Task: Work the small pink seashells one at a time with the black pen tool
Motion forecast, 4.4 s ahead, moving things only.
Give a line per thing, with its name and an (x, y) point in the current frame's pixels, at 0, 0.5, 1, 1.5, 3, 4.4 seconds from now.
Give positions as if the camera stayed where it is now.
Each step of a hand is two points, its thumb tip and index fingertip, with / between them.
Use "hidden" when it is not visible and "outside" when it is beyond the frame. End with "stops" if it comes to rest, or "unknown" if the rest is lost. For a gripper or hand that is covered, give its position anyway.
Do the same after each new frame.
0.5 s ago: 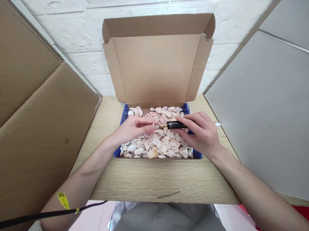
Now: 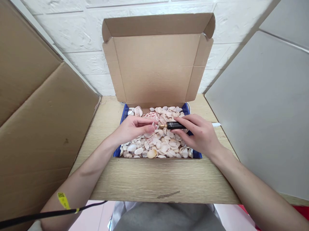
small pale pink seashell: (155, 126) (155, 127) (156, 127) (156, 127) (154, 118) (154, 118)
left hand: (157, 128)/(158, 122) (159, 133)/(160, 125) (160, 133)/(161, 125) (160, 133)/(161, 125) (156, 120)/(156, 116) (156, 120)/(158, 116)
right hand: (174, 129)/(174, 119) (171, 133)/(172, 125) (172, 133)/(170, 123) (172, 132)/(172, 125) (175, 127)/(174, 120) (177, 125)/(175, 117)

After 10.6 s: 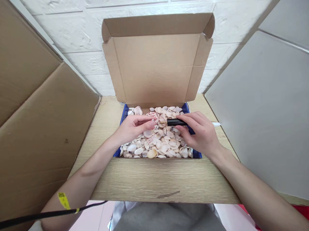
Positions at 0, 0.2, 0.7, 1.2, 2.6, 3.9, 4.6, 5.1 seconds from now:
left hand: (157, 122)/(160, 119) (157, 122)/(159, 120) (157, 123)/(160, 120) (158, 123)/(160, 120) (157, 126)/(160, 126) (157, 122)/(158, 120) stops
right hand: (178, 125)/(174, 118) (178, 125)/(176, 118) (177, 125)/(176, 117) (178, 125)/(176, 117) (181, 124)/(178, 117) stops

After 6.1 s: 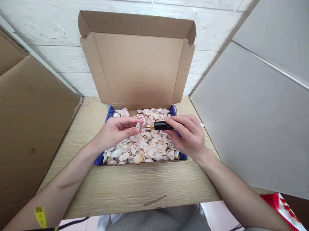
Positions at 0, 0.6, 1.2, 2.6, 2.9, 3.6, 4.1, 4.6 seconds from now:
black pen-shaped drill tool: (165, 126) (166, 124) (165, 124) (159, 131) (159, 130) (160, 128) (164, 124) (164, 124)
small pale pink seashell: (138, 126) (139, 126) (138, 124) (140, 129) (140, 128) (141, 127) (136, 120) (136, 121)
left hand: (143, 130)/(144, 123) (143, 132)/(144, 122) (142, 127)/(143, 121) (145, 133)/(146, 125) (144, 132)/(147, 125) (146, 133)/(146, 123) (140, 124)/(141, 116) (139, 123)/(142, 116)
right hand: (167, 128)/(165, 121) (167, 126)/(165, 119) (165, 128)/(164, 120) (159, 135)/(159, 127) (158, 136)/(159, 127) (160, 133)/(160, 124) (163, 129)/(163, 120) (163, 128)/(163, 120)

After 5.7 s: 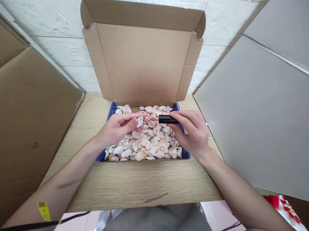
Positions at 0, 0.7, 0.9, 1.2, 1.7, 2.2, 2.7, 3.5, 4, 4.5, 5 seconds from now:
black pen-shaped drill tool: (169, 119) (170, 120) (170, 121) (169, 122) (169, 122) (170, 121) (164, 129) (162, 134) (161, 134) (162, 130) (167, 122)
small pale pink seashell: (140, 121) (140, 124) (141, 127) (141, 126) (141, 125) (143, 128) (144, 129) (144, 131) (140, 130) (144, 124) (138, 119)
left hand: (141, 120)/(147, 115) (144, 121)/(145, 131) (144, 124)/(145, 135) (144, 125)/(149, 126) (145, 123)/(145, 133) (145, 130)/(150, 125) (147, 134)/(150, 123) (148, 127)/(148, 130) (145, 121)/(143, 130) (146, 128)/(150, 122) (141, 118)/(144, 115)
right hand: (172, 123)/(169, 114) (171, 123)/(170, 115) (172, 123)/(170, 116) (168, 125)/(168, 117) (168, 125)/(169, 118) (169, 124)/(170, 115) (162, 133)/(164, 124) (159, 139)/(161, 130) (159, 139)/(161, 130) (160, 135)/(163, 126) (164, 128)/(167, 119)

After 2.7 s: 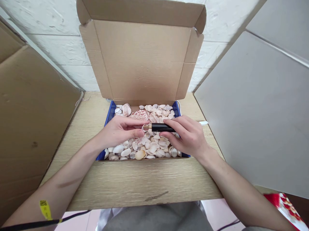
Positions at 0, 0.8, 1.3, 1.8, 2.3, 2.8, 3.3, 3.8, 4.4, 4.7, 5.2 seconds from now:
black pen-shaped drill tool: (163, 128) (161, 133) (161, 133) (162, 129) (167, 121) (167, 121) (169, 119) (168, 121) stops
small pale pink seashell: (143, 128) (144, 130) (139, 129) (143, 123) (138, 118) (138, 119) (140, 125) (139, 122) (141, 129) (139, 125) (140, 128)
left hand: (146, 133)/(149, 122) (147, 126)/(148, 128) (144, 120)/(142, 129) (145, 126)/(149, 121) (140, 117)/(144, 114) (140, 117)/(144, 122) (143, 127)/(145, 132) (144, 124)/(147, 124) (143, 131)/(149, 130) (142, 126)/(147, 124) (144, 127)/(148, 129)
right hand: (162, 132)/(164, 123) (159, 138)/(160, 129) (159, 138)/(160, 129) (159, 134)/(162, 125) (163, 126)/(167, 118) (164, 126)/(167, 117) (170, 121)/(169, 114) (166, 125)/(167, 117) (172, 123)/(170, 114) (166, 126)/(168, 118) (171, 123)/(167, 116)

